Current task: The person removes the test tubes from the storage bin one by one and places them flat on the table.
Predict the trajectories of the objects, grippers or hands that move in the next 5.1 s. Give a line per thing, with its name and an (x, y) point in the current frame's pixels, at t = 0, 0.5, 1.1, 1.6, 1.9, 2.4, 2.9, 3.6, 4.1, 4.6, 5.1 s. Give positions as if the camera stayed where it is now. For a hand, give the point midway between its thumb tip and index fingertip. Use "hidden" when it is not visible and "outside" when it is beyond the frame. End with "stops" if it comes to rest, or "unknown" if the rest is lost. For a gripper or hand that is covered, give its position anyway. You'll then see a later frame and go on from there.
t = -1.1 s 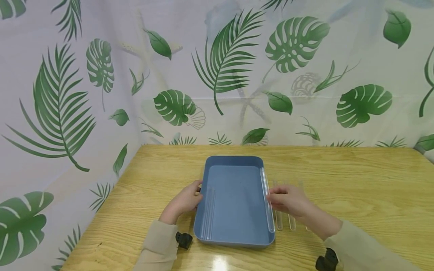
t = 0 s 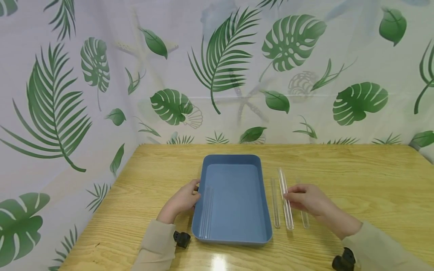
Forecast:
clear test tube: (285, 199) (291, 199) (303, 201) (308, 203) (311, 203) (313, 202) (315, 203) stops
right hand: (284, 190) (290, 191) (301, 193) (306, 194) (308, 193) (310, 193) (312, 194) stops

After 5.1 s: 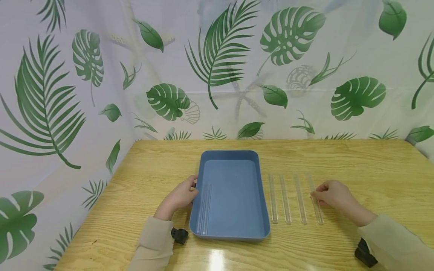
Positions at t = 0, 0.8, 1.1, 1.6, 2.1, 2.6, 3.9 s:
right hand: (313, 189) (314, 190) (314, 190) (316, 188) (314, 186) (303, 185) (269, 181)

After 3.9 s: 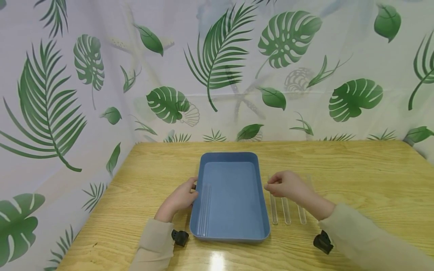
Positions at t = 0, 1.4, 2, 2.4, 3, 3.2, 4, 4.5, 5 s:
right hand: (268, 182) (241, 190) (228, 194) (221, 197) (216, 201) (215, 202) (214, 202) stops

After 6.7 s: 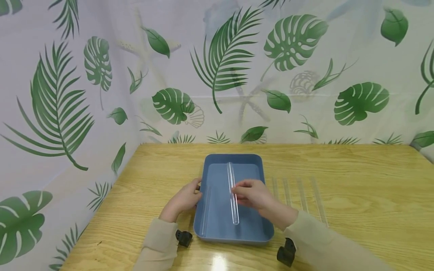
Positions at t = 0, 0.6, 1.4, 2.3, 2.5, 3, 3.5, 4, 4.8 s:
clear test tube: (233, 193) (251, 189) (268, 193) (280, 194) (284, 194) (289, 193) (293, 192) (296, 191) (301, 191)
right hand: (237, 186) (253, 182) (269, 185) (280, 186) (283, 186) (287, 185) (293, 182) (295, 182) (299, 182)

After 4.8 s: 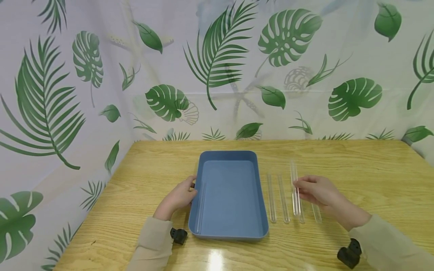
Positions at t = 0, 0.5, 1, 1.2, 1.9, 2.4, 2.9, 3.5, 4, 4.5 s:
clear test tube: (295, 187) (299, 187) (304, 187) (306, 187) (311, 187) (317, 188) (322, 189) (326, 191) (328, 193) (328, 196)
right hand: (293, 179) (297, 177) (302, 177) (304, 177) (310, 178) (314, 179) (320, 180) (322, 182) (324, 185) (324, 188)

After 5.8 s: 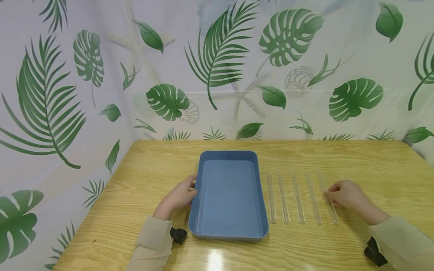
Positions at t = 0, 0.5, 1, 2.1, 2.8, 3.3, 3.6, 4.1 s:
right hand: (324, 190) (324, 190) (325, 190) (327, 190) (329, 179) (317, 177) (309, 178) (293, 177)

